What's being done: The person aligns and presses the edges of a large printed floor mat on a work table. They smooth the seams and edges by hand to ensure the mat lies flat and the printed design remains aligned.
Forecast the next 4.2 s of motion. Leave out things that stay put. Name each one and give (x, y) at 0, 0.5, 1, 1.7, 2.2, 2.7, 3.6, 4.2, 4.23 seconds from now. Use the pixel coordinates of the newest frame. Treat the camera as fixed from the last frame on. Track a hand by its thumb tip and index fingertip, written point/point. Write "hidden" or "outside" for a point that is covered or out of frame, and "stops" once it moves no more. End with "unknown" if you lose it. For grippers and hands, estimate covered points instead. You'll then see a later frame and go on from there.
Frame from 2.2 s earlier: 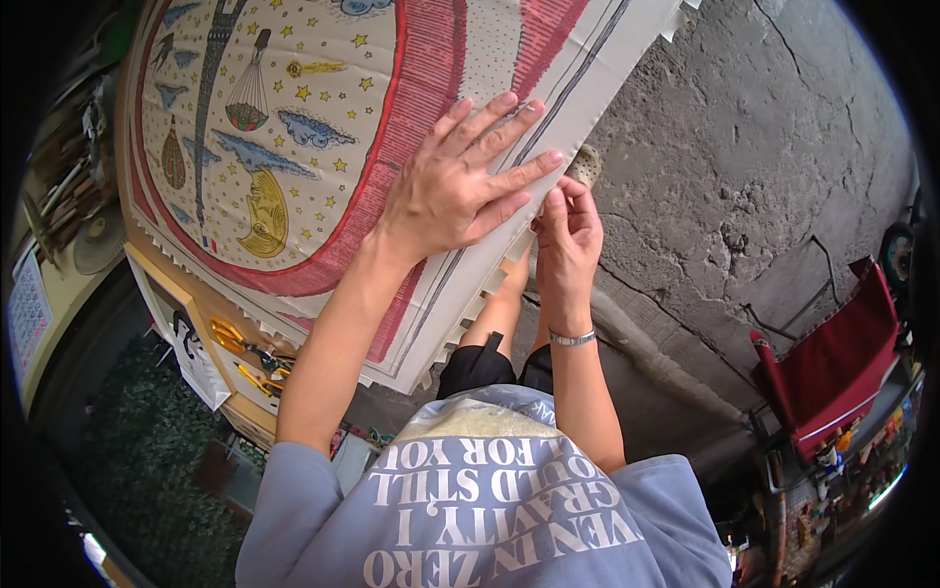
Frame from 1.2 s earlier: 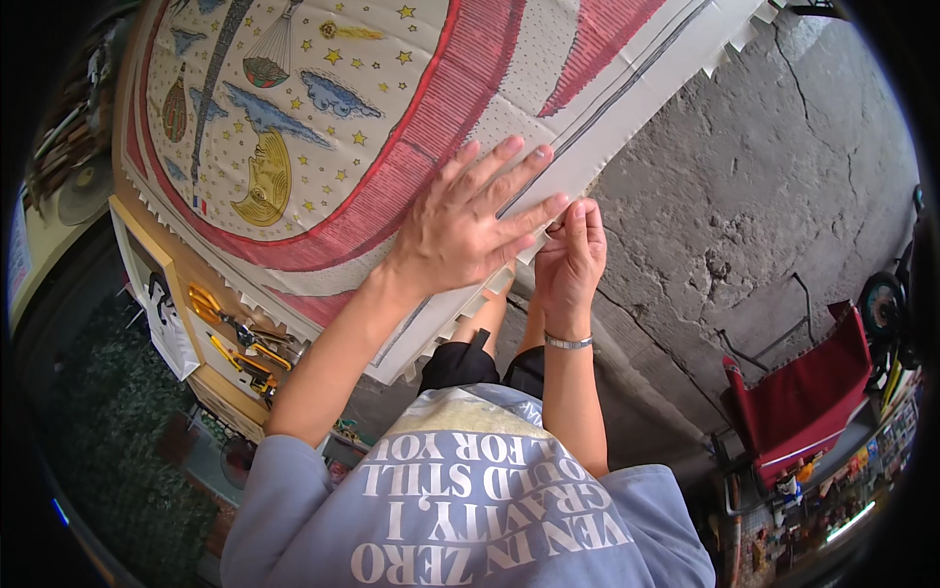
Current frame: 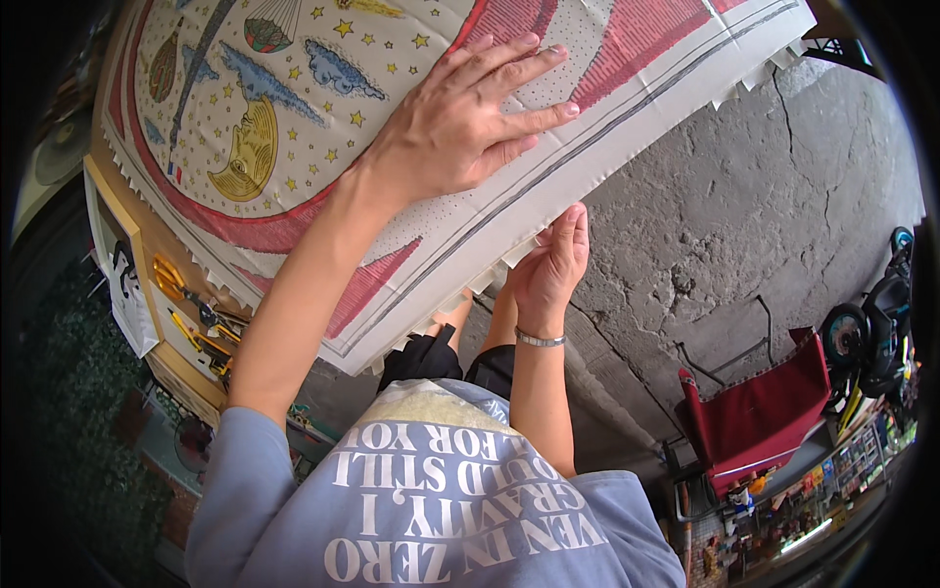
large Paris-print fabric mat: (308, 29) (315, 20) (269, 53) (270, 11) (172, 13) outside (292, 32) (298, 38) (299, 37)
left hand: (526, 137)/(577, 118) (541, 129)/(584, 102) (515, 139)/(558, 106) (515, 137)/(553, 92) (511, 202)/(562, 128) (549, 161)/(587, 108) (467, 238)/(499, 204) (480, 280)/(528, 263) (480, 280)/(528, 263)
right hand: (580, 208)/(559, 194) (575, 199)/(558, 169) (551, 214)/(530, 186) (577, 214)/(553, 189) (639, 294)/(570, 276) (636, 247)/(542, 223) (538, 270)/(525, 264) stops

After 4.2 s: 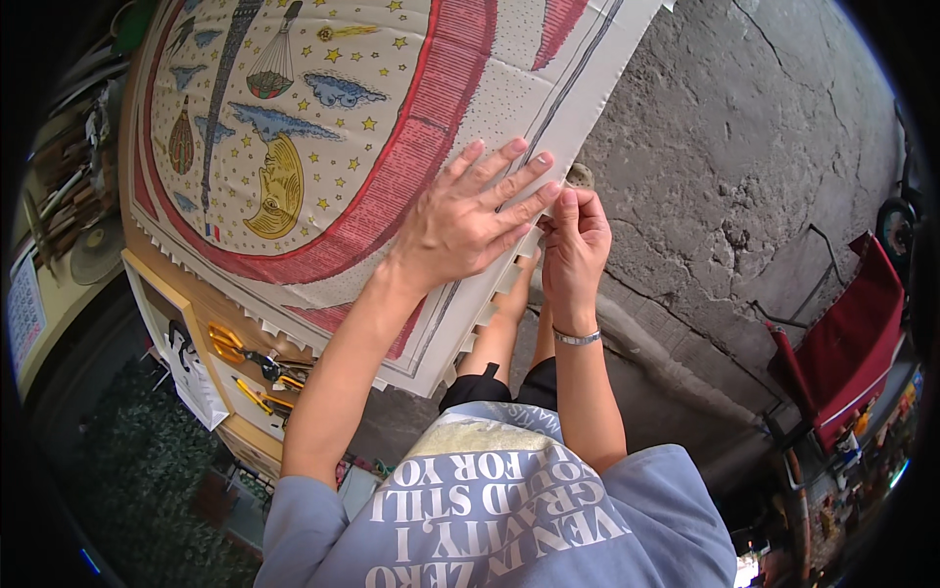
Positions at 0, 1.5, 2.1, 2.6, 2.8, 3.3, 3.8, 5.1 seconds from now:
large Paris-print fabric mat: (301, 51) (313, 46) (322, 51) (320, 49) (318, 47) (317, 50) (319, 50) (308, 55)
left hand: (522, 226)/(559, 188) (517, 241)/(543, 216) (520, 217)/(549, 197) (523, 215)/(547, 187) (523, 213)/(547, 185) (523, 213)/(545, 184) (523, 236)/(539, 195) (533, 274)/(545, 237)
right hand: (572, 193)/(558, 199) (565, 192)/(563, 194) (556, 201)/(558, 196) (565, 180)/(574, 174) (555, 190)/(563, 180) (554, 189)/(561, 179) (576, 198)/(564, 198) (562, 207)/(559, 201)

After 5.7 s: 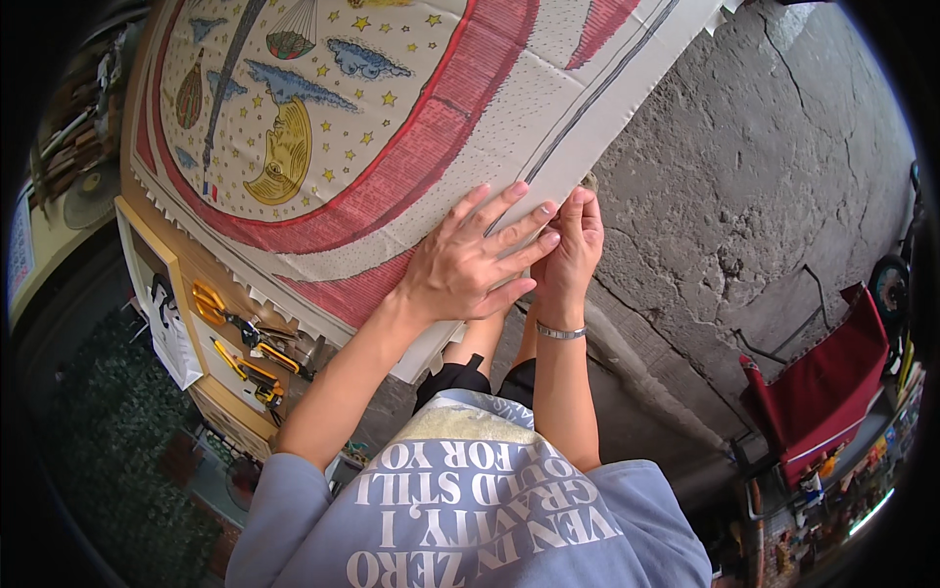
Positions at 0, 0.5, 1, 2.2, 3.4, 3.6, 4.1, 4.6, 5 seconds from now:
large Paris-print fabric mat: (320, 29) (320, 35) (322, 29) (306, 41) (277, 25) (277, 25) (316, 44) (321, 37) (319, 28)
left hand: (532, 282)/(552, 241) (538, 273)/(559, 228) (543, 271)/(559, 208) (469, 322)/(495, 210) (343, 503)/(336, 491) (369, 484)/(364, 471) (493, 257)/(527, 240) (515, 210)/(544, 188) (481, 282)/(511, 254)
right hand: (584, 191)/(566, 197) (577, 188)/(558, 183) (569, 191)/(542, 175) (603, 228)/(530, 212) (544, 423)/(552, 432) (567, 351)/(558, 353) (546, 251)/(531, 251) (537, 255)/(531, 251) (548, 247)/(536, 249)

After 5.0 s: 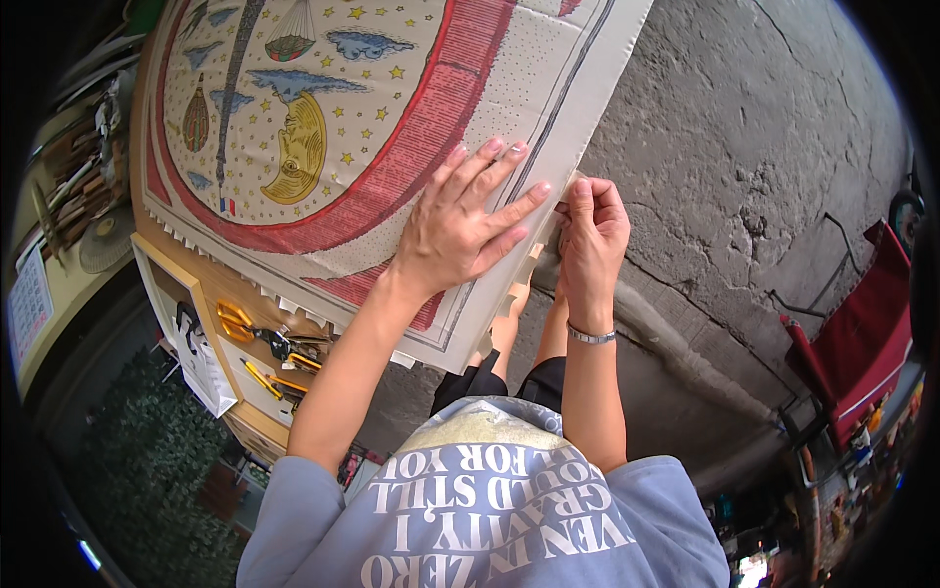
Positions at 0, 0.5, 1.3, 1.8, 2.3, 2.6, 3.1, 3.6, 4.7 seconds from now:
large Paris-print fabric mat: (320, 29) (321, 31) (319, 29) (318, 27) (318, 35) (315, 43) (316, 46) (320, 51) (318, 54)
left hand: (522, 227)/(549, 189) (524, 229)/(558, 194) (497, 140)/(505, 97) (436, 80)/(436, 55) (426, 86)/(428, 60) (416, 92)/(416, 67) (421, 100)/(417, 74) (482, 223)/(491, 196) (489, 255)/(507, 226)
right hand: (583, 183)/(571, 188) (581, 176)/(567, 182) (584, 173)/(565, 175) (565, 172)/(533, 155) (563, 170)/(541, 162) (564, 180)/(542, 184) (569, 169)/(545, 171) (558, 221)/(533, 218) (553, 230)/(543, 230)

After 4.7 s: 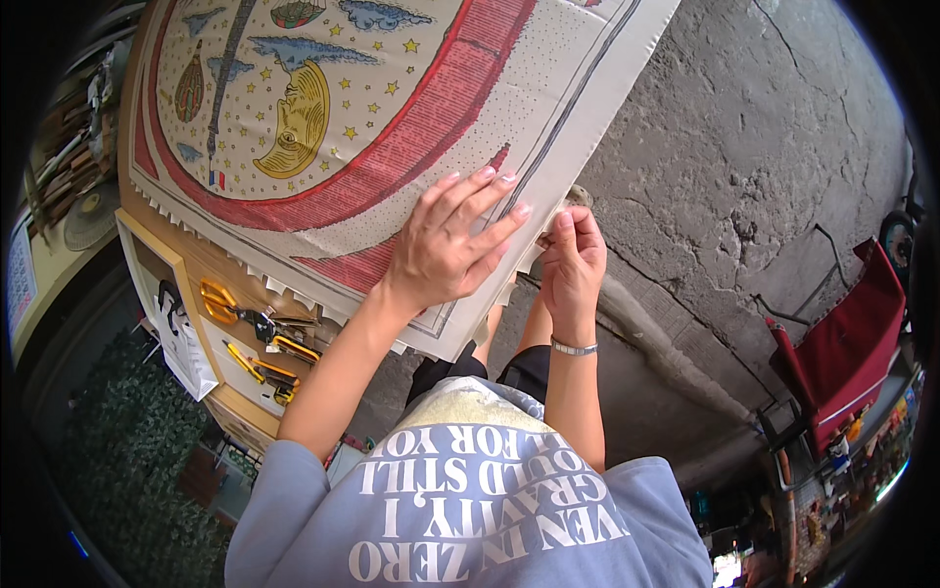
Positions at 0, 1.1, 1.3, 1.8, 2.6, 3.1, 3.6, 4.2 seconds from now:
large Paris-print fabric mat: (323, 22) (324, 29) (308, 41) (299, 51) (288, 17) (258, 38) (270, 60) (306, 59)
left hand: (501, 239)/(524, 210) (510, 252)/(543, 221) (445, 156)/(459, 113) (409, 106)/(419, 69) (408, 105)/(418, 65) (391, 119)/(402, 78) (432, 204)/(450, 173) (484, 274)/(512, 251)
right hand: (569, 217)/(558, 217) (561, 205)/(542, 185) (556, 211)/(536, 192) (551, 209)/(530, 187) (565, 203)/(539, 200) (549, 217)/(526, 220) (528, 267)/(512, 261) (531, 272)/(525, 262)

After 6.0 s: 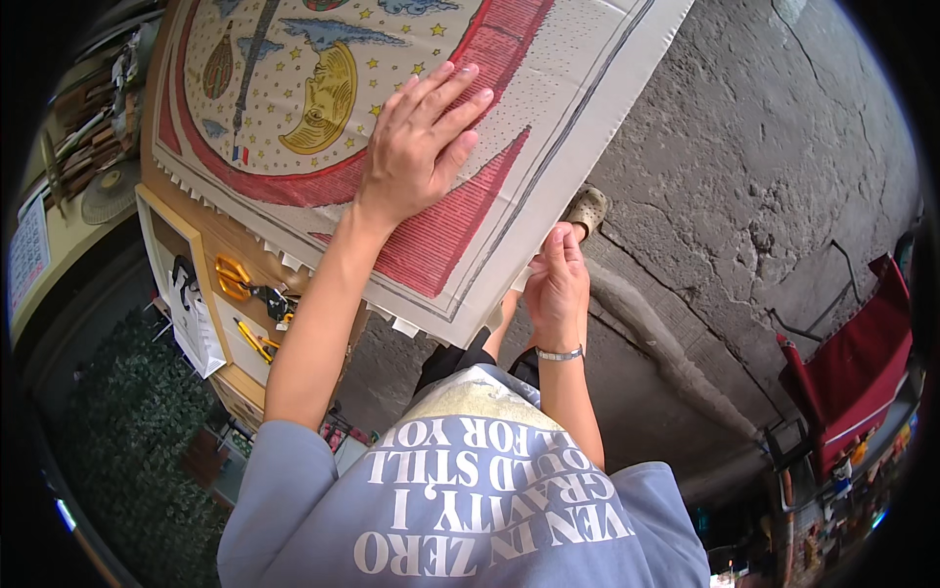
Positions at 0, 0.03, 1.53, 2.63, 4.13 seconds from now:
large Paris-print fabric mat: (350, 18) (350, 18) outside stops
left hand: (476, 139)/(494, 101) (476, 133)/(494, 96) (420, 161)/(435, 110) (384, 385)/(343, 339) (366, 472)/(372, 457)
right hand: (562, 231)/(549, 230) (562, 230)/(548, 228) (577, 291)/(556, 282) (639, 417)/(631, 416) (492, 398)/(490, 405)

